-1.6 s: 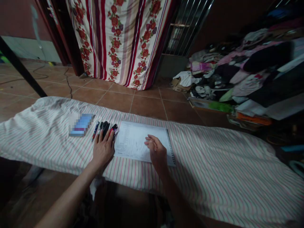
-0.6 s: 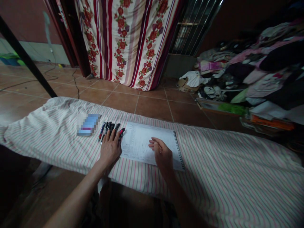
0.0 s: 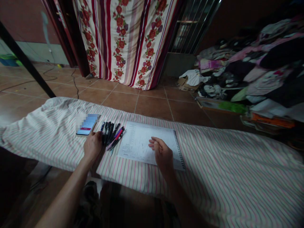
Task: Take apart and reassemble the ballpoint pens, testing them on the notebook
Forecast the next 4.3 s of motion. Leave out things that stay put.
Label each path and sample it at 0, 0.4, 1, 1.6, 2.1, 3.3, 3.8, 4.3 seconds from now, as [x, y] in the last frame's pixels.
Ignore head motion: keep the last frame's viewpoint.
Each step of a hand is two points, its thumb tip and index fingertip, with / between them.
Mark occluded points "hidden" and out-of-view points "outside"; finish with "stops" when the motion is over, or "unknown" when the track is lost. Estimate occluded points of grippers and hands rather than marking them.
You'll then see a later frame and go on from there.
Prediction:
blue pen with red grip: [103, 128] [102, 128] [104, 125] [132, 132] [146, 137] [162, 145] [158, 142] [159, 143]
left hand: [100, 134]/[101, 133] [99, 136]/[99, 133] [103, 132]/[103, 131] [137, 135]/[136, 132] [150, 139]/[148, 135] [151, 145]/[157, 143] [150, 146]/[150, 139] [151, 146]/[150, 141]
right hand: [156, 142]/[151, 139] [155, 142]/[151, 139] [156, 142]/[151, 139] [152, 142]/[149, 138] [158, 138]/[153, 138] [167, 140]/[162, 138] [159, 140]/[156, 137] [160, 139]/[156, 139]

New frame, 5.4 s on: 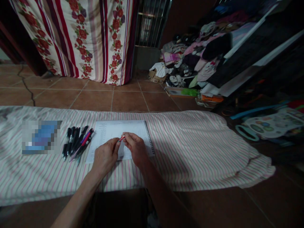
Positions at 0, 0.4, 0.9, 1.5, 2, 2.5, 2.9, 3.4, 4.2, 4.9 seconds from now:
left hand: [118, 142]/[120, 140] [118, 143]/[120, 143] [118, 143]/[119, 145] [117, 143]/[118, 144] [118, 144]/[118, 144] [118, 144]/[119, 147] stops

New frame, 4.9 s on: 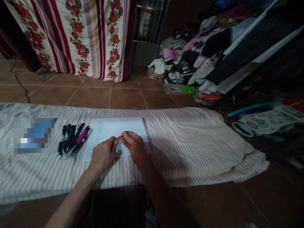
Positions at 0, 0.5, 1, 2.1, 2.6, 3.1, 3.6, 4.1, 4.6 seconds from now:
right hand: [123, 132]/[123, 134] [123, 132]/[122, 133] [124, 132]/[122, 132] [124, 133]/[123, 133] [126, 132]/[124, 133] [126, 132]/[124, 130] [128, 131]/[126, 131] [130, 131]/[128, 130] [134, 131]/[133, 130]

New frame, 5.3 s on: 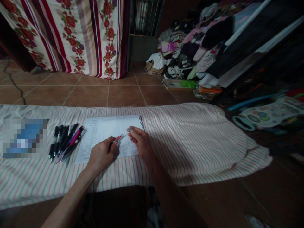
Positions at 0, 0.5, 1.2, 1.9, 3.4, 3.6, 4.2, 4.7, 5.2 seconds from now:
small silver pen tip: [129, 130] [131, 130] [131, 129] [134, 130] [135, 131] [137, 132] [135, 131] stops
right hand: [130, 130]/[130, 128] [133, 128]/[132, 128] [132, 129]/[131, 126] [135, 131]/[132, 129] [135, 132]/[132, 131] stops

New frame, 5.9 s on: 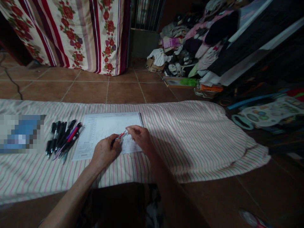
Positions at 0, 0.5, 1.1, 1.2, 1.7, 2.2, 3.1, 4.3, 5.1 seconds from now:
blue pen with red grip: [119, 137] [119, 138] [114, 138] [113, 138] [110, 139] [107, 139] [108, 139] [112, 130] [105, 132]
white ink refill: [125, 132] [128, 131] [136, 125] [134, 125] [123, 123] [116, 128] [113, 128] stops
left hand: [118, 139]/[120, 137] [119, 141]/[121, 139] [114, 140]/[115, 139] [114, 140]/[114, 139] [110, 141]/[111, 139] [107, 141]/[108, 139] [108, 141]/[110, 138] [103, 138]/[106, 131] [108, 141]/[110, 135]
right hand: [128, 128]/[126, 131] [132, 127]/[132, 130] [147, 120]/[145, 124] [147, 120]/[145, 123] [131, 125]/[130, 124] [124, 137]/[122, 136] [117, 139]/[115, 132] [123, 131]/[121, 129] [112, 144]/[112, 143]

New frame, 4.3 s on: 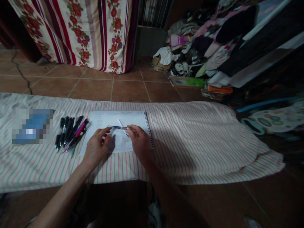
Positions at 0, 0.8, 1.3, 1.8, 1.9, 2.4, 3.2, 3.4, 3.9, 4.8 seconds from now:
blue pen with red grip: [118, 127] [111, 129] [113, 129] [112, 129] [112, 129] [115, 130] [120, 134] [121, 134] [121, 134] [117, 129]
left hand: [110, 135]/[112, 128] [114, 138]/[116, 133] [113, 138]/[115, 133] [113, 138]/[115, 133] [112, 137]/[114, 132] [107, 133]/[108, 125] [115, 138]/[115, 137] [116, 138]/[116, 139] [115, 139]/[115, 140] [108, 131]/[103, 126]
right hand: [129, 129]/[127, 127] [118, 142]/[117, 140] [118, 142]/[117, 141] [117, 141]/[117, 140] [118, 140]/[117, 139] [128, 132]/[126, 132] [130, 128]/[129, 126] [131, 127]/[130, 126] [130, 128]/[130, 126] [128, 129]/[127, 127]

